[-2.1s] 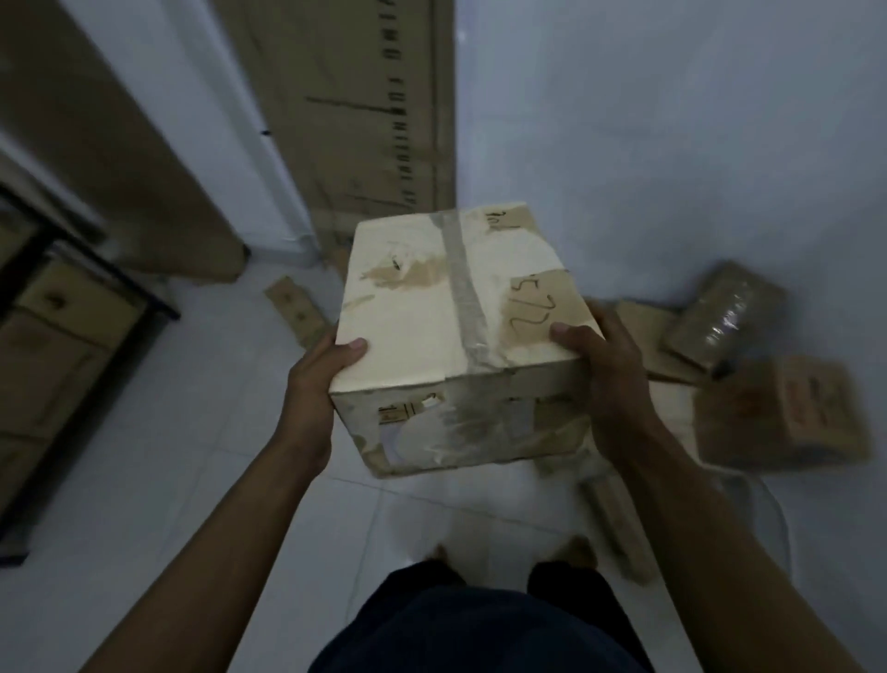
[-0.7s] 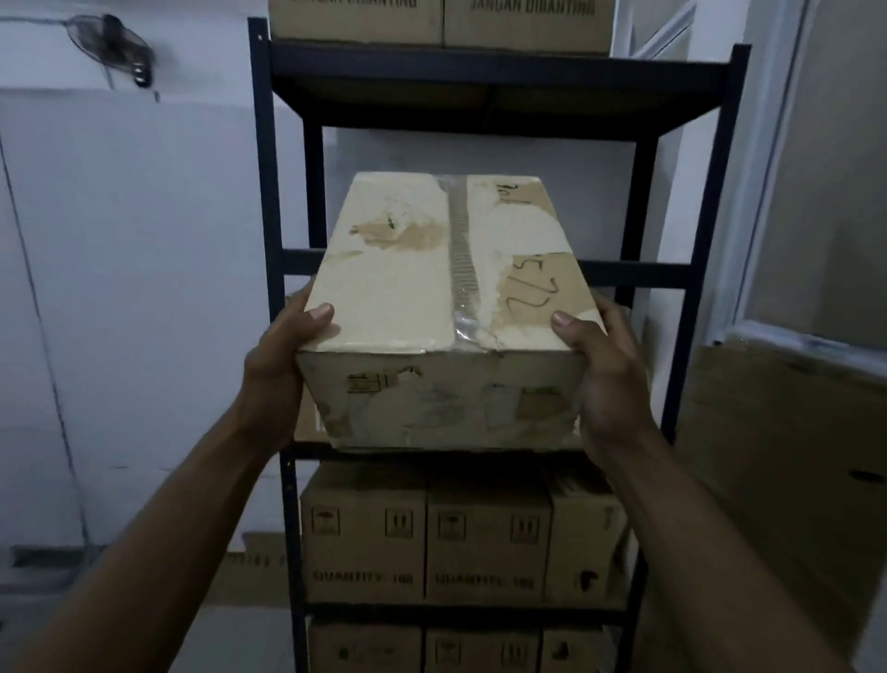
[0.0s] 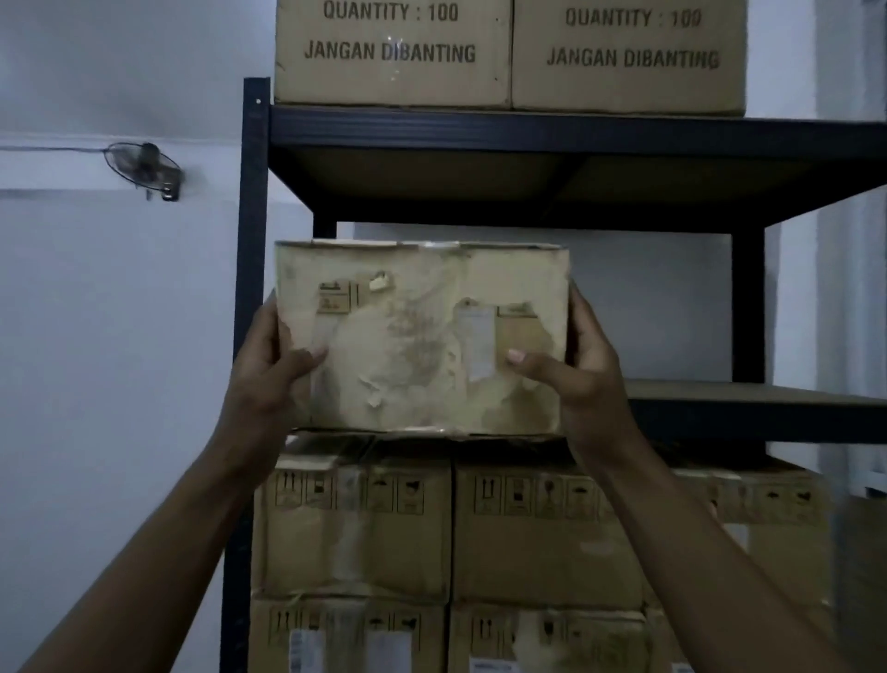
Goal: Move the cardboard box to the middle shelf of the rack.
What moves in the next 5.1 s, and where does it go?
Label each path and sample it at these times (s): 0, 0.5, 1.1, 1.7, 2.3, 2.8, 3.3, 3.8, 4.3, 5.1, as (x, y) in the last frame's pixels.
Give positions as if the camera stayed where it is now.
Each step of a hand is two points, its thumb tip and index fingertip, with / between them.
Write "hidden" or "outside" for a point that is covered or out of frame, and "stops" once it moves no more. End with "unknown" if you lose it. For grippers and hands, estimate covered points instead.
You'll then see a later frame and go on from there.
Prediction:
worn white taped cardboard box: (423, 340) (396, 323) (353, 326) (342, 324) (260, 338) hidden hidden hidden hidden hidden
left hand: (319, 348)/(316, 293) (316, 337)/(278, 289) (275, 340)/(263, 310) (274, 338)/(252, 310) (290, 455)/(287, 423) unknown
right hand: (511, 348)/(541, 276) (468, 347)/(489, 317) (415, 364)/(436, 314) (417, 365)/(447, 325) (366, 516)/(420, 425) unknown

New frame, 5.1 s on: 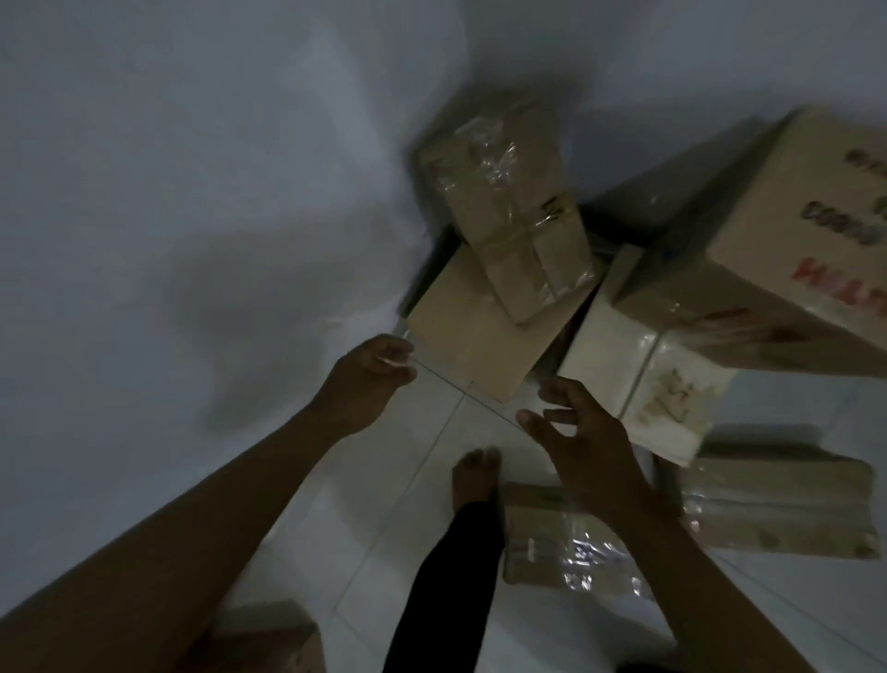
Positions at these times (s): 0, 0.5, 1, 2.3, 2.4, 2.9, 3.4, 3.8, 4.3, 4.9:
plain tan cardboard box with handling symbols: (478, 322) (485, 329) (508, 344) (536, 349) (533, 349) (520, 382) (461, 549) hidden hidden hidden
left hand: (402, 382)/(410, 361) (443, 326)/(439, 321) (429, 392)/(438, 370) (501, 366)/(492, 363) (495, 367)/(466, 363) (453, 420)/(434, 400) outside unknown
right hand: (519, 413)/(537, 377) (464, 381)/(519, 344) (451, 372)/(510, 365) (509, 402)/(576, 339) (513, 399)/(577, 337) (543, 429)/(557, 365) outside unknown

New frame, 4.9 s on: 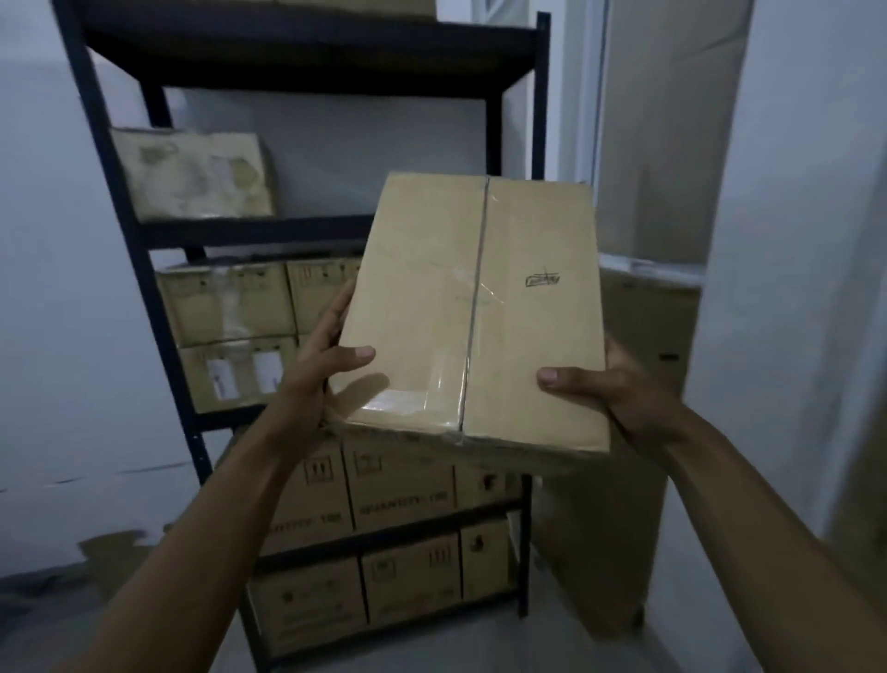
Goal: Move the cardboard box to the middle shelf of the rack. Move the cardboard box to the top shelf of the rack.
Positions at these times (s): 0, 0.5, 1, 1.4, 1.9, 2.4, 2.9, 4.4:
plain tan cardboard box with handling symbols: (474, 316) (401, 207) (355, 181) (344, 184) (336, 179) (335, 182) (335, 182) hidden
left hand: (371, 358)/(372, 280) (350, 210)/(343, 159) (284, 160)/(284, 136) (279, 171)/(265, 129) (276, 177)/(259, 164) (281, 189)/(267, 181) (277, 192)/(264, 184) (455, 424)/(464, 412)
right hand: (544, 388)/(549, 318) (469, 222)/(462, 193) (407, 161)/(400, 152) (376, 185)/(389, 146) (367, 189)/(376, 168) (374, 203)/(379, 189) (374, 211)/(383, 205) (489, 433)/(498, 409)

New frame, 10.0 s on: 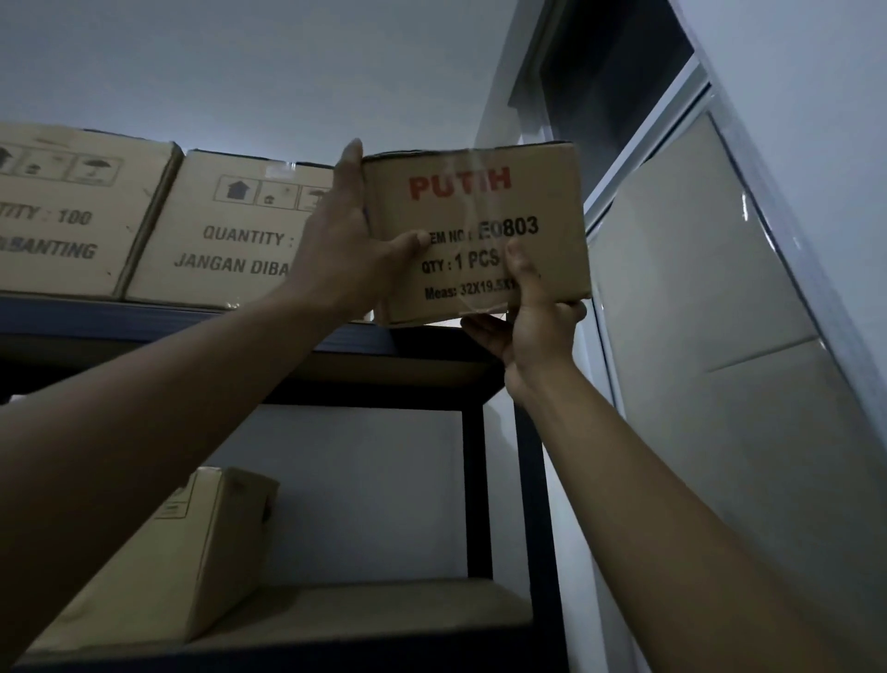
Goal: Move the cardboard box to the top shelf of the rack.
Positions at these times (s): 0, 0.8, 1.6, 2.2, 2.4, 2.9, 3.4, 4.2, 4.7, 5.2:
brown PUTIH carton with blue logo: (474, 233) (440, 270) (434, 291) stops
left hand: (421, 228)/(350, 134) (395, 282)/(388, 256) (397, 358)/(390, 323) (451, 463)/(450, 431) (430, 598)/(444, 566) unknown
right hand: (502, 247)/(525, 274) (476, 291)/(494, 273) (453, 353)/(485, 312) (485, 436)/(496, 397) (531, 536)/(530, 498) unknown

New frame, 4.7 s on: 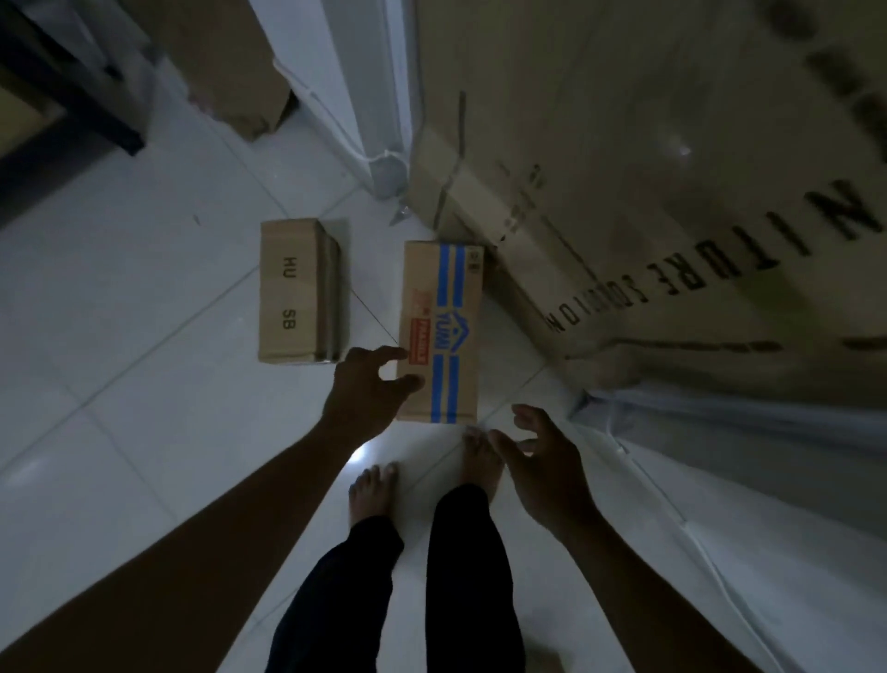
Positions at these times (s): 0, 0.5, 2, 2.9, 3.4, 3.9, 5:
left hand: (419, 374)/(404, 349) (485, 347)/(411, 300) unknown
right hand: (492, 428)/(509, 400) (464, 389)/(481, 364) unknown

